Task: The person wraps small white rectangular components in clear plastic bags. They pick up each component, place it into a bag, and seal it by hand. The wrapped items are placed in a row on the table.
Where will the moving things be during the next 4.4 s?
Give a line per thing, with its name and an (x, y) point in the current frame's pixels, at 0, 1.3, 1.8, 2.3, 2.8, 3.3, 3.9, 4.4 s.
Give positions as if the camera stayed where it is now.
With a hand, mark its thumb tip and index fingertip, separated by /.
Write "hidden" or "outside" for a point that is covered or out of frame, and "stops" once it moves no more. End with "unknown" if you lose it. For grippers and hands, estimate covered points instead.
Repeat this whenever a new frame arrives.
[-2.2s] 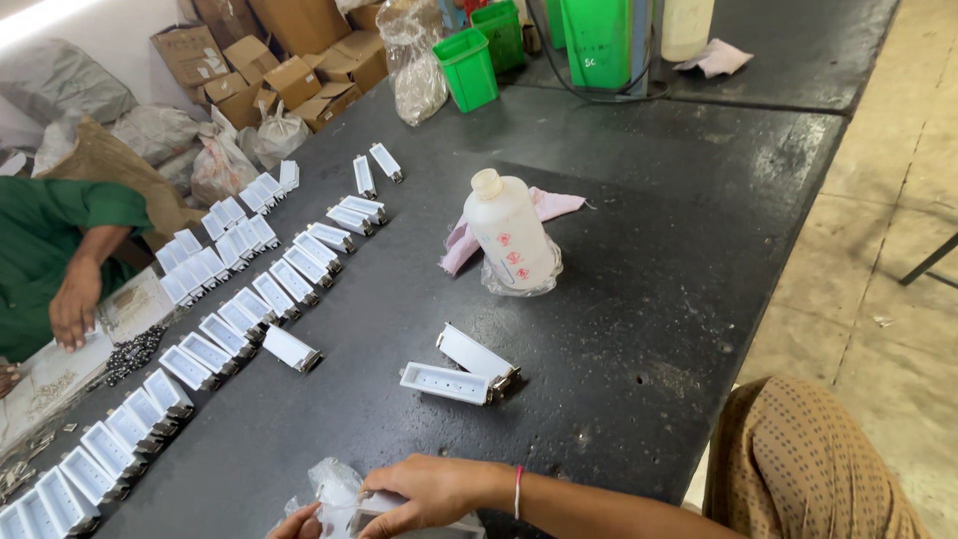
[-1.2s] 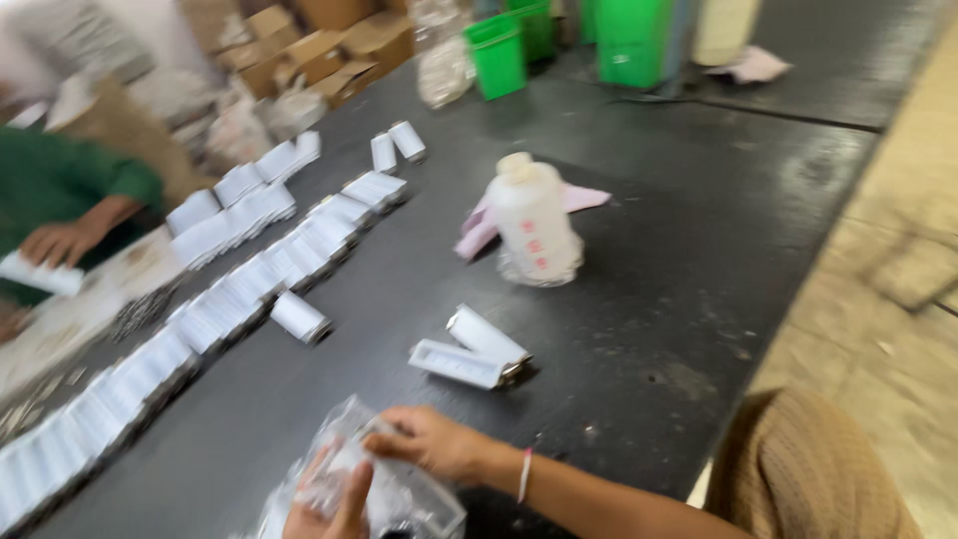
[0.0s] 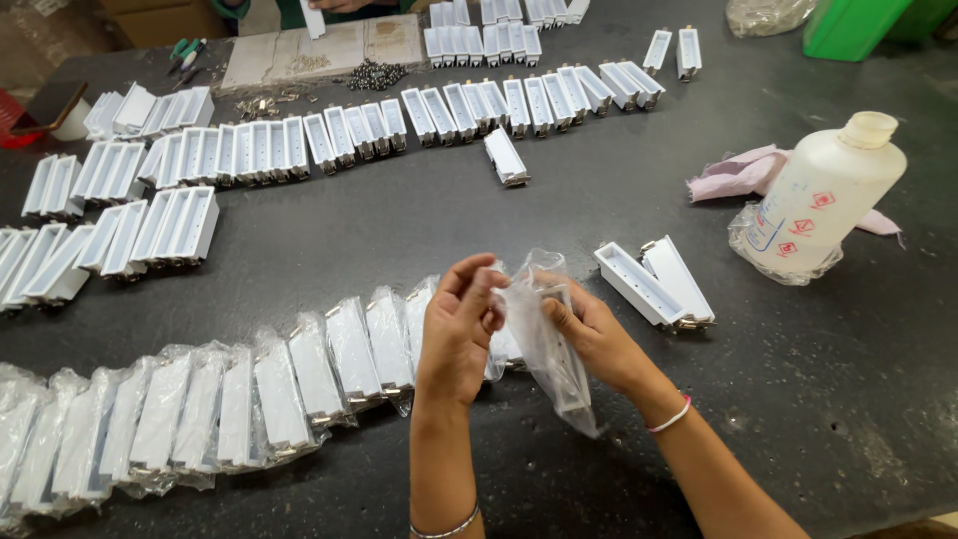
white component in clear plastic bag: (551, 347) (556, 356) (552, 354) (566, 363) (566, 382) (577, 380) (598, 380) (600, 376)
left hand: (489, 275)/(495, 261) (525, 333)/(534, 329) (522, 340)/(523, 335) (562, 347)/(557, 343) (575, 352)/(565, 346) (582, 356)/(573, 338) (597, 347)/(577, 310) (615, 318)/(603, 309)
right hand: (546, 302)/(528, 283) (595, 282)/(571, 279) (605, 282)/(582, 277) (616, 302)/(590, 290) (625, 300)/(600, 287) (621, 299)/(606, 287) (627, 296)/(614, 285) (618, 308)/(607, 300)

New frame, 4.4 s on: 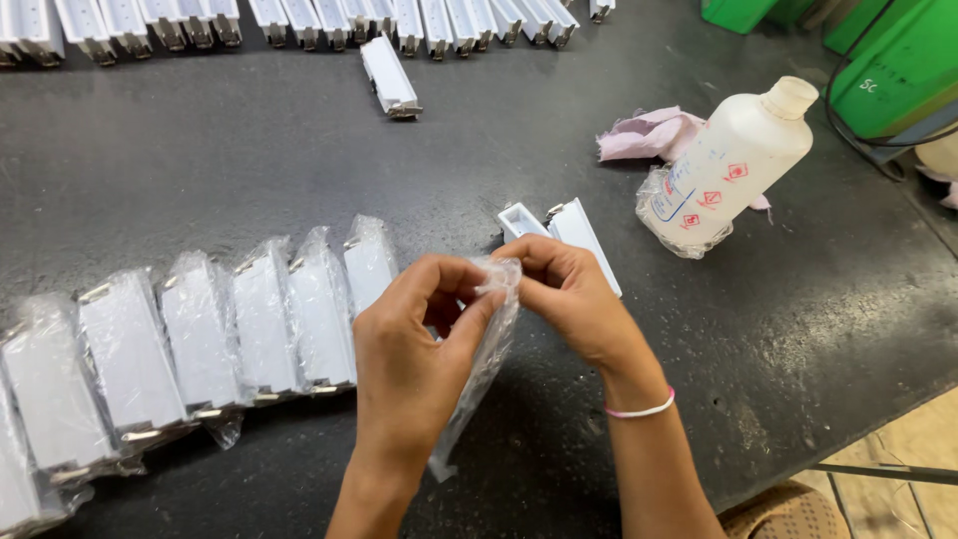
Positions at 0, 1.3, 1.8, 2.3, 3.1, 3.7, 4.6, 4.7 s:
white component in clear plastic bag: (476, 359) (440, 362) (463, 342) (484, 319) (481, 328) (487, 325) (499, 307) (502, 304)
left hand: (495, 297)/(482, 285) (427, 343)/(414, 332) (465, 325)/(461, 290) (487, 351)/(473, 297) (466, 329)/(454, 268) (475, 317)/(466, 276) (502, 296)/(501, 290) (504, 290)/(490, 274)
right hand: (499, 280)/(488, 269) (472, 325)/(468, 312) (490, 300)/(489, 285) (506, 293)/(517, 277) (511, 314)/(505, 300) (534, 313)/(517, 297) (544, 291)/(537, 281) (551, 295)/(537, 277)

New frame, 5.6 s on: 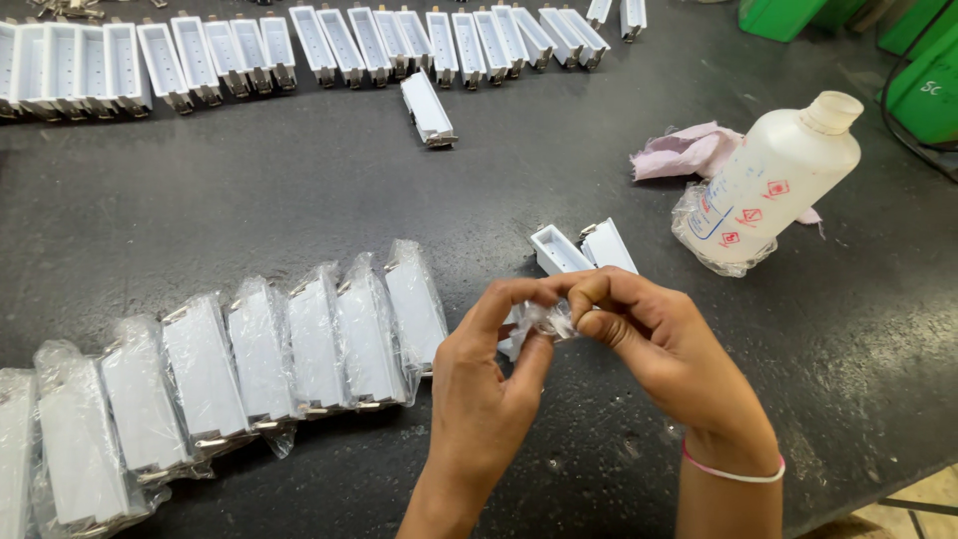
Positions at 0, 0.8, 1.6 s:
white component in clear plastic bag: (533, 325) (503, 344) (527, 335)
left hand: (540, 329)/(541, 301) (476, 349)/(480, 346) (503, 334)/(510, 319)
right hand: (580, 319)/(573, 321) (544, 335)/(542, 313) (553, 343)/(545, 307)

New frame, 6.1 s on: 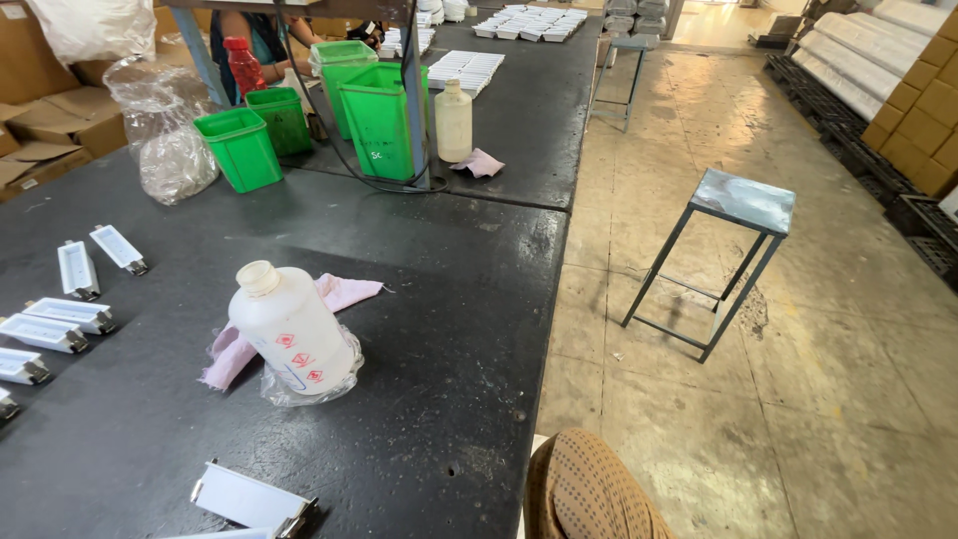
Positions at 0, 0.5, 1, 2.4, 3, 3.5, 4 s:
white rectangular component: (232, 535) (232, 535) (232, 535) outside outside stops
white rectangular component: (251, 499) (251, 499) (251, 499) (200, 494) (210, 496) (248, 490) (248, 490)
white plastic bottle with red hazard symbols: (295, 329) (295, 329) (295, 329) (295, 329) (295, 329) (306, 294) (327, 327)

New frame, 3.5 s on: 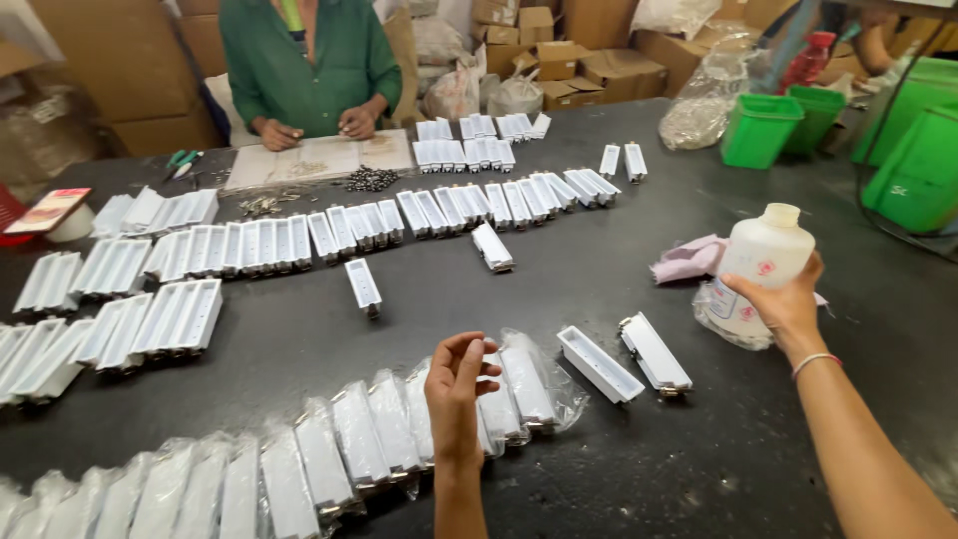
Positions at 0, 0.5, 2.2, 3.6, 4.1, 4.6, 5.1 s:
white plastic bottle with red hazard symbols: (759, 271) (783, 303) (777, 281) stops
clear plastic bag: (730, 322) (730, 322) (523, 357) (534, 356) (532, 357) (520, 369) (540, 365)
left hand: (474, 348)/(482, 341) (482, 354)/(485, 347) (492, 359)/(496, 347) (472, 348)/(486, 351) (470, 354)/(483, 356) (457, 349)/(469, 352) (483, 353)/(496, 356)
right hand: (723, 276)/(791, 240) (769, 309)/(782, 279) (568, 372)/(559, 349) (582, 347)/(588, 347) (592, 345)/(573, 352) (580, 345)/(566, 339) (600, 334)/(577, 326)

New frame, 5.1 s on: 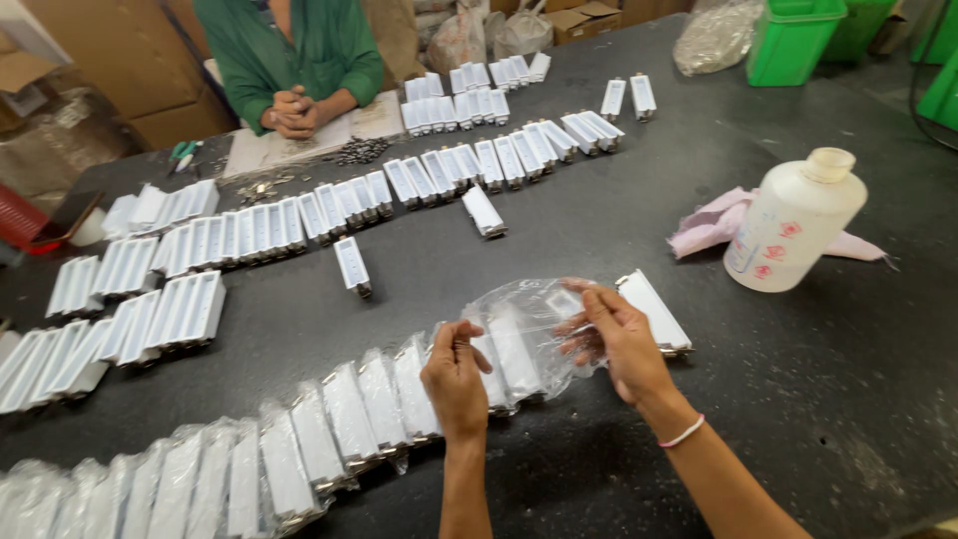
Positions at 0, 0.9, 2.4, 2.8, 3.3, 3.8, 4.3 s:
clear plastic bag: (524, 337) (507, 355) (534, 328) (525, 324) (490, 324) (484, 323) (486, 313)
left hand: (466, 328)/(481, 329) (443, 328)/(465, 327) (483, 331)/(485, 340) (451, 326)/(469, 338) (417, 328)/(437, 343) (415, 327)/(388, 329) (543, 351)/(516, 317)
right hand: (591, 298)/(568, 291) (587, 302)/(558, 319) (598, 293)/(578, 319) (606, 294)/(584, 314) (542, 357)/(529, 343) (534, 349)/(549, 350) (538, 357)/(522, 342)

